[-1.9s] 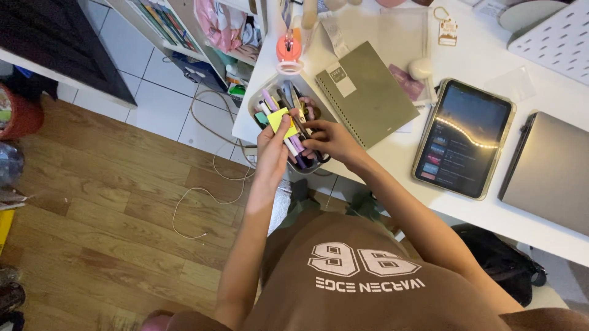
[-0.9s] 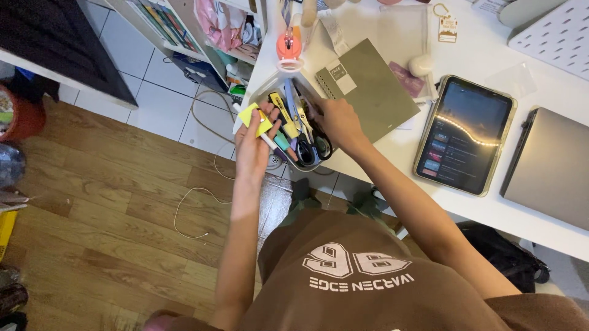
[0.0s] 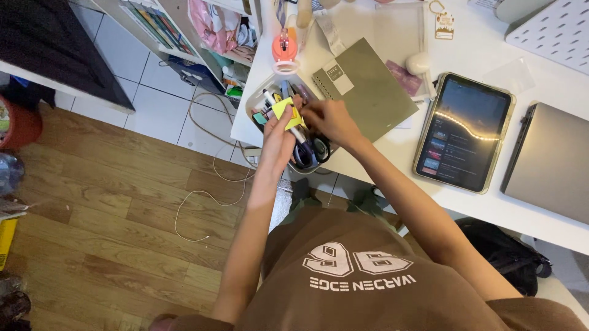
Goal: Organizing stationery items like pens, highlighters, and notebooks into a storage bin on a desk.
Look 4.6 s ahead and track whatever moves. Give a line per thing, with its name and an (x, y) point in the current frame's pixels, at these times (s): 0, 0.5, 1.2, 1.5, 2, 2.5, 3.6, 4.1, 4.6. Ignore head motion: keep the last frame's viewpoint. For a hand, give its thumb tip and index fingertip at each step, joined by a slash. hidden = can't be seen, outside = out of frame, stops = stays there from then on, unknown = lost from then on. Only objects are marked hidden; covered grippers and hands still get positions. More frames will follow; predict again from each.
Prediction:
yellow sticky note pad: (287, 113) (271, 106) (276, 85) (279, 85) (262, 105) (262, 105) hidden hidden hidden
white pen: (291, 126) (301, 95) (302, 102) (300, 93) hidden hidden hidden hidden hidden
left hand: (287, 108)/(297, 100) (272, 103)/(280, 94) (279, 96)/(270, 70) (273, 110)/(273, 77) (340, 122)/(343, 99) (483, 163)/(501, 147) outside/(580, 196) outside/(574, 194) outside
right hand: (306, 114)/(306, 108) (317, 125)/(322, 120) (309, 121)/(312, 118) (300, 115)/(298, 97) (367, 117)/(367, 104) (502, 178)/(501, 170) outside outside outside

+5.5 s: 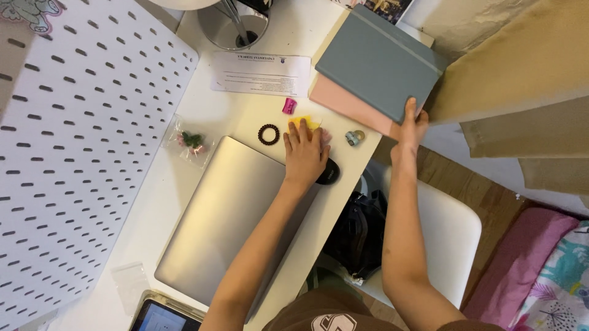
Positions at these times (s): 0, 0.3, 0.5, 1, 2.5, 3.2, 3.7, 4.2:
gray-blue notebook: (379, 63) (376, 61) (359, 64) (359, 64) (359, 64) hidden hidden hidden
pink notebook: (352, 104) (344, 100) (332, 104) stops
magenta pencil sharpener: (289, 106) (289, 106) (289, 106) (289, 106) (212, 217) outside outside outside
small teal sharpener: (354, 137) (354, 137) (354, 137) hidden (180, 296) outside outside outside
bunch of yellow and pink stickers: (305, 125) (302, 124) (311, 130) (280, 131) stops
left hand: (327, 148)/(317, 128) (321, 139)/(315, 122) (311, 134)/(306, 118) (254, 140)/(247, 127) (190, 265)/(177, 246) outside outside outside
right hand: (411, 96)/(415, 102) (402, 97)/(420, 103) (377, 114)/(406, 112) (309, 123)/(306, 116) (192, 261)/(186, 241) outside outside outside

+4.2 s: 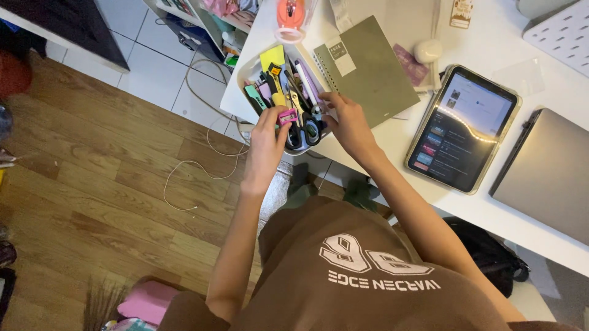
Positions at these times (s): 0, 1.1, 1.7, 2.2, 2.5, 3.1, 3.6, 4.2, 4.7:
green spiral notebook: (366, 73) (366, 73) (366, 73) (366, 73) (366, 73) (366, 73) (322, 35) (320, 25) (362, 32)
magenta pencil sharpener: (287, 116) (289, 101) (253, 88) stops
left hand: (289, 123)/(285, 109) (288, 108)/(281, 91) (356, 121)/(359, 89) (441, 117)/(443, 98) (464, 118)/(464, 102) (425, 80)/(421, 54) (357, 77)/(344, 44) (350, 72)/(353, 56) (343, 44)/(328, 35)
right hand: (323, 120)/(321, 96) (296, 99)/(296, 92) (359, 113)/(359, 109) (471, 119)/(473, 115) (485, 117)/(486, 109) (464, 87)/(462, 79) (386, 44)/(383, 34) (338, 37)/(345, 17) (393, 36)/(392, 18)

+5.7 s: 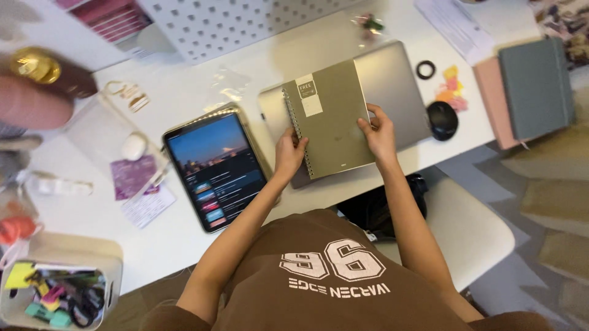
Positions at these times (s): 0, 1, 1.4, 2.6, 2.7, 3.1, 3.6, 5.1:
green spiral notebook: (330, 119) (321, 125) (311, 118) stops
gray-blue notebook: (536, 88) (536, 88) (536, 88) (516, 85) (487, 77) (372, 106) (352, 109) (333, 100)
pink notebook: (493, 103) (493, 103) (493, 103) (493, 103) (493, 103) (493, 103) (493, 103) (509, 97)
left hand: (306, 138)/(299, 133) (347, 131)/(332, 109) (438, 111)/(434, 96) (490, 97)/(475, 93) (459, 97)/(445, 89) (357, 125)/(347, 131) (338, 130)/(328, 134) (471, 100)/(467, 97)
right hand: (357, 120)/(361, 105) (376, 121)/(384, 93) (486, 111)/(503, 102) (549, 108)/(567, 105) (519, 104)/(539, 97) (411, 116)/(413, 107) (390, 122)/(392, 110) (512, 134)/(531, 138)

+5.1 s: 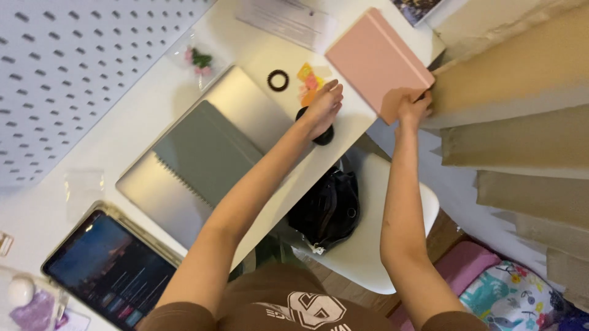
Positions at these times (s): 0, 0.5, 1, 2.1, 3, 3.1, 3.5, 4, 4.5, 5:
green spiral notebook: (179, 178) (179, 178) (179, 178) (154, 174) (322, 106) (354, 93) (380, 77) (373, 65) (380, 78) (380, 78)
gray-blue notebook: (210, 154) (210, 154) (210, 154) (219, 220) (326, 107) (357, 94) (408, 112) (375, 59) (381, 72) (381, 72)
pink notebook: (379, 65) (384, 66) (263, 120) (202, 160) (363, 88) (390, 76) (413, 61) (402, 47) (398, 39) (398, 39)
bunch of yellow and pink stickers: (310, 84) (310, 84) (310, 84) (310, 84) (310, 84) (310, 84) (310, 84) (310, 84) (310, 84) (325, 68)
left hand: (341, 90)/(341, 82) (361, 85)/(367, 86) (249, 136)/(242, 121) (189, 183)/(173, 181) (339, 105)/(315, 87) (369, 89)/(343, 82) (406, 82)/(370, 89) (403, 77)/(367, 81) (316, 66)/(314, 58) (317, 78)/(311, 67)
right hand: (405, 95)/(427, 90) (410, 86)/(415, 84) (326, 127)/(325, 117) (238, 162)/(244, 134) (403, 70)/(393, 82) (430, 50)/(418, 65) (438, 29)/(446, 40) (423, 20)/(429, 30) (337, 62)/(338, 51) (321, 67)/(329, 58)

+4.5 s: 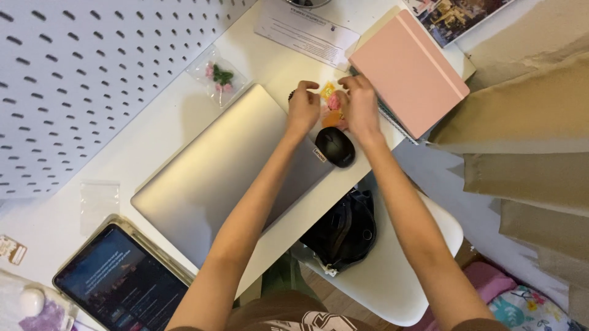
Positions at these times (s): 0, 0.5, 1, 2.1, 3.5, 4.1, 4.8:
bunch of yellow and pink stickers: (332, 106) (330, 97) (322, 91) (304, 94) (291, 107) (269, 143) (226, 152)
left hand: (319, 95)/(317, 87) (320, 106)/(315, 95) (311, 93)/(309, 96) (298, 86)/(301, 89) (284, 105)/(284, 104) (239, 143)/(259, 142) (207, 158)/(221, 154)
right hand: (340, 94)/(341, 83) (324, 96)/(333, 87) (327, 77)/(328, 82) (311, 91)/(318, 86) (289, 115)/(296, 103) (258, 151)/(267, 144) (256, 150)/(264, 150)

